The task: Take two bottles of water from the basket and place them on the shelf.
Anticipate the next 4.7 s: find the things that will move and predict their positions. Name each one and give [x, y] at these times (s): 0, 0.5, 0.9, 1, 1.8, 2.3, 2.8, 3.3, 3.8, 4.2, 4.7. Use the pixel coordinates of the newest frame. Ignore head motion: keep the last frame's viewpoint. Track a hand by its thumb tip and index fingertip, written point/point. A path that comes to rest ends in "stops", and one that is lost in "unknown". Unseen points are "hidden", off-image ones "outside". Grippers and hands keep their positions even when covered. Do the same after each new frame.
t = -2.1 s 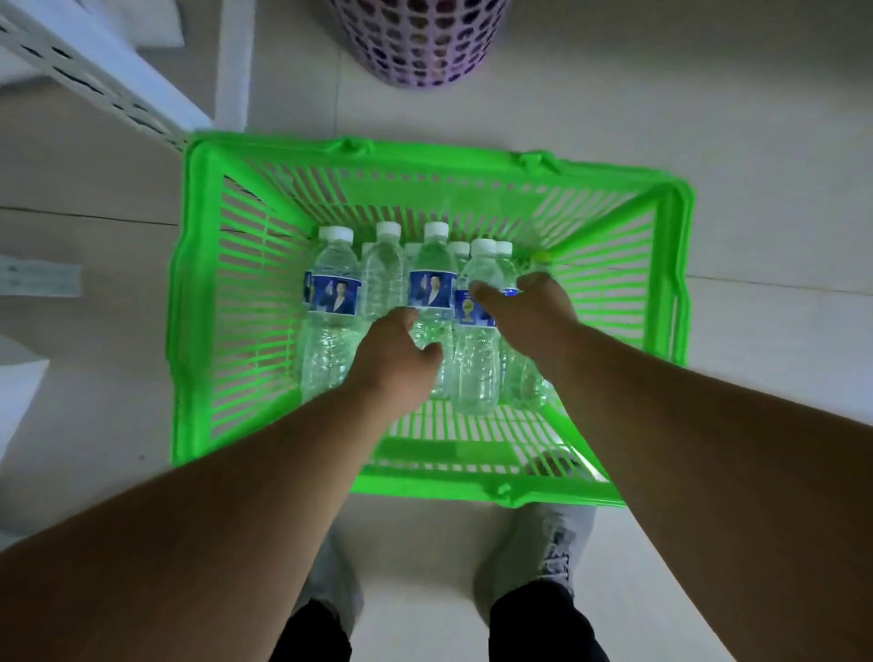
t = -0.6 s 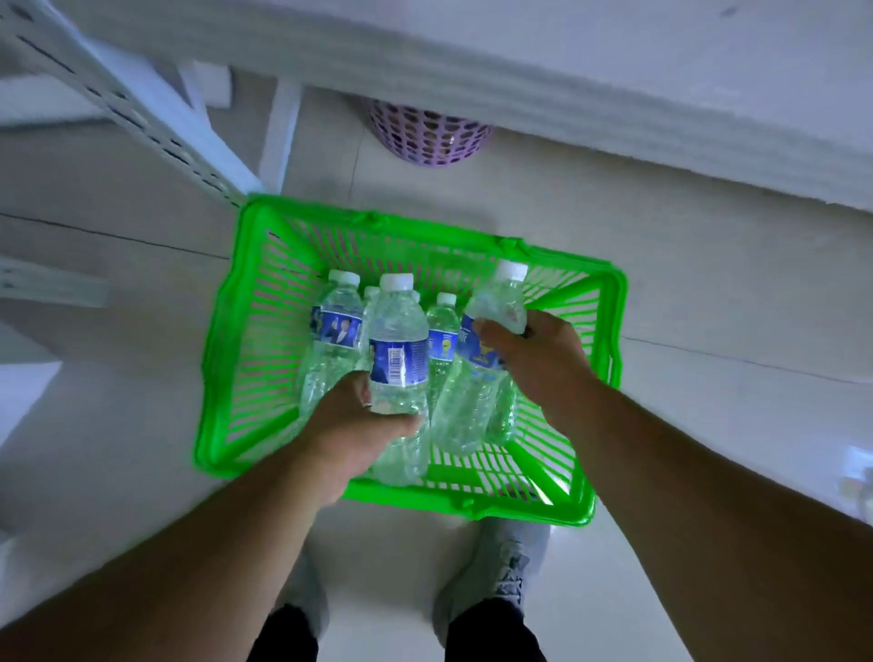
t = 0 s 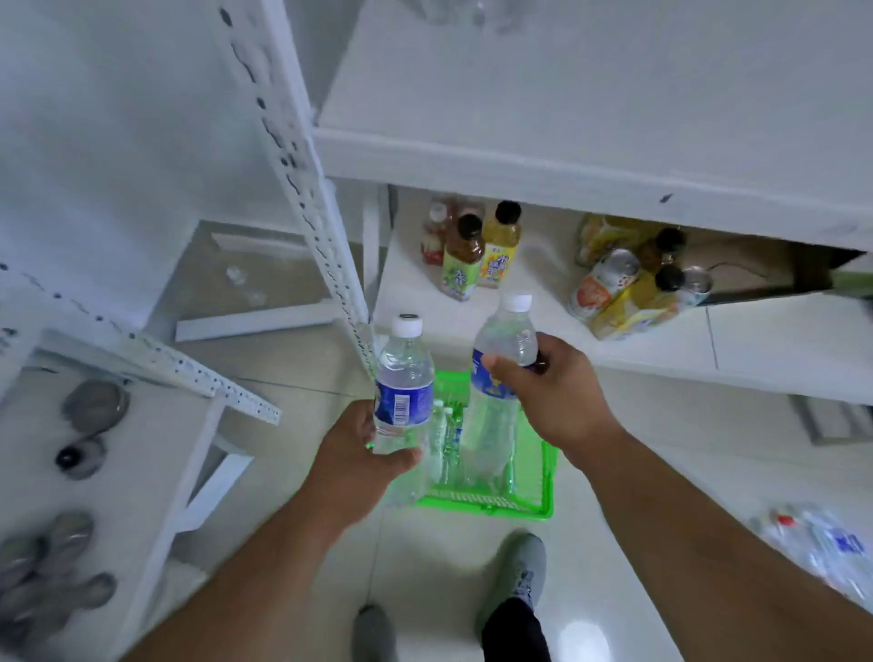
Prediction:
blue-label water bottle with marked white cap: [404, 407] [312, 409] [471, 212] [541, 128] outside outside outside outside outside stops
blue-label water bottle with plain white cap: [496, 389] [630, 307] outside outside outside outside outside outside outside stops
left hand: [419, 456]/[398, 415] [353, 549]/[308, 414] [492, 406]/[433, 246] [557, 346]/[507, 180] outside outside outside outside [455, 2]/outside [443, 113]/[420, 29] [439, 446]/[414, 361]
right hand: [490, 358]/[495, 352] [681, 160]/[686, 138] unknown

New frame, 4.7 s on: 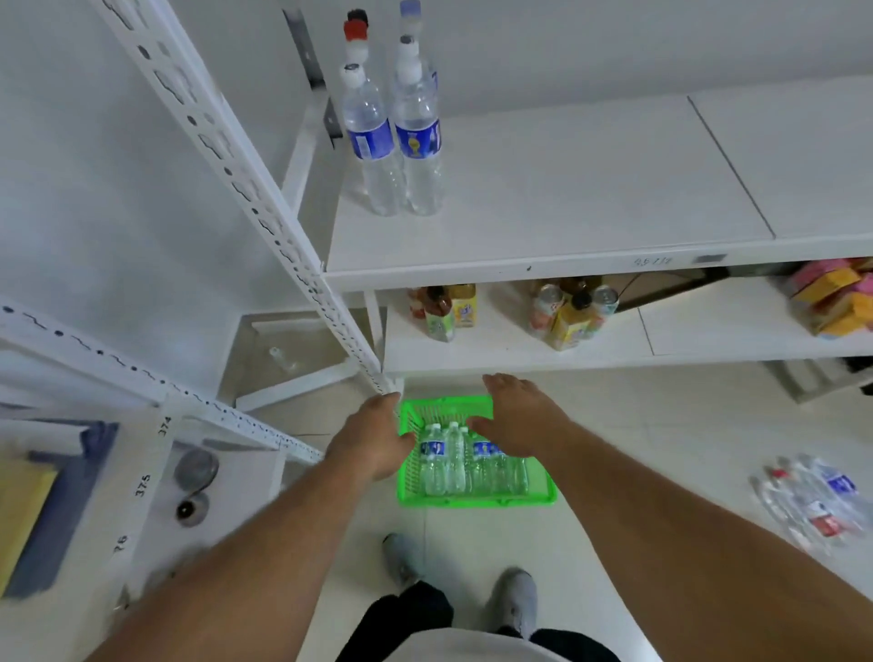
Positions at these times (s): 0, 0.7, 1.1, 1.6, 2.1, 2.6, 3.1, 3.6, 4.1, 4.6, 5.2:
water bottle with blue portrait label: [434, 459] [434, 459] [434, 459] [434, 459] [436, 456] [420, 430] [360, 411] [314, 340] [389, 284] [363, 228] [365, 185]
unlabelled water bottle with white cap: [454, 457] [454, 457] [454, 457] [454, 457] [453, 453] [447, 418] [400, 376] [377, 318] [478, 231] [443, 182] [419, 165]
left hand: [415, 434]/[397, 391] [379, 472]/[369, 442] [425, 468]/[414, 458] [444, 463]/[422, 459] [443, 474]/[423, 466] [435, 453]/[426, 447] [380, 449]/[365, 412] [350, 392]/[329, 343] [414, 344]/[395, 302] [392, 275]/[375, 237] [385, 224]/[363, 193]
right hand: [466, 417]/[488, 374] [429, 466]/[456, 435] [443, 450]/[464, 438] [448, 437]/[460, 446] [448, 439]/[463, 443] [443, 402]/[460, 409] [399, 352]/[429, 357] [366, 277]/[399, 259] [449, 187]/[477, 170] [420, 145]/[457, 120] [398, 142]/[425, 116]

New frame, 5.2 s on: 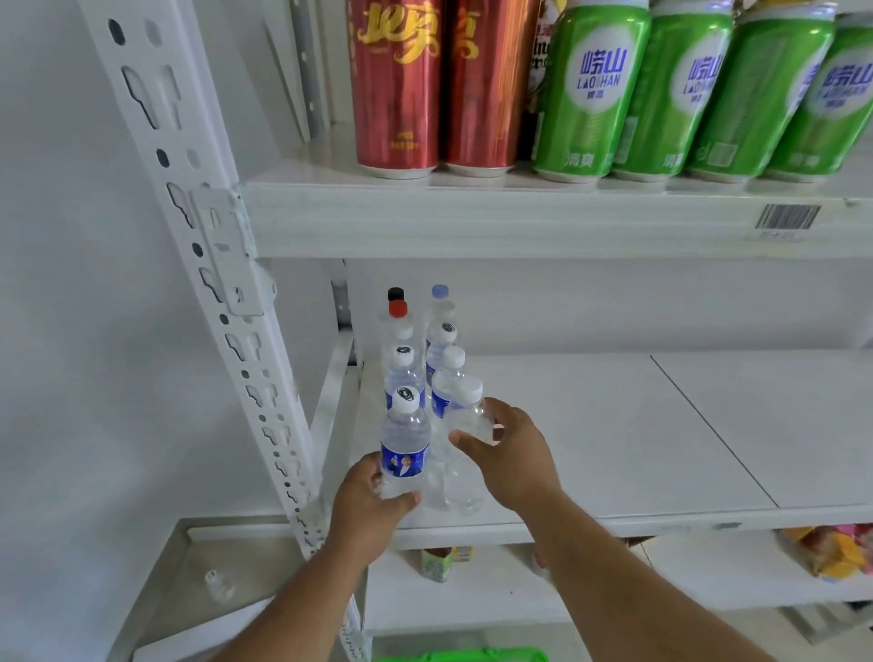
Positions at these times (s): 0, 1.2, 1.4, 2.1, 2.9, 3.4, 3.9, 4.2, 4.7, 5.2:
water bottle with blue portrait label: [404, 453] [404, 436] stops
left hand: [421, 496]/[399, 459] [421, 483]/[392, 437] [416, 496]/[380, 451] [467, 650]/[426, 570] outside outside outside outside outside outside
right hand: [453, 432]/[474, 404] [449, 463]/[462, 428] [458, 479]/[497, 440] [528, 637]/[540, 555] outside outside outside outside outside outside

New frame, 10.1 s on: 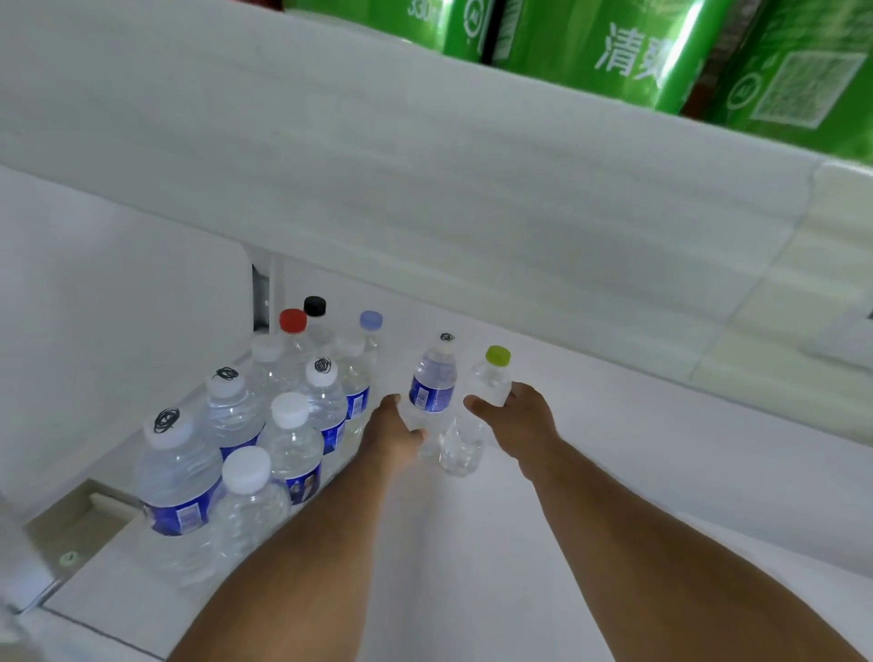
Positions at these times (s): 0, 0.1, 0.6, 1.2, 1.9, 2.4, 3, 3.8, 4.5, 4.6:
left hand: [423, 430]/[395, 394] [419, 433]/[392, 397] [429, 555]/[436, 474] outside/[402, 654] outside outside outside outside outside outside
right hand: [466, 397]/[485, 396] [469, 401]/[498, 409] [453, 540]/[504, 485] outside outside outside outside outside outside outside

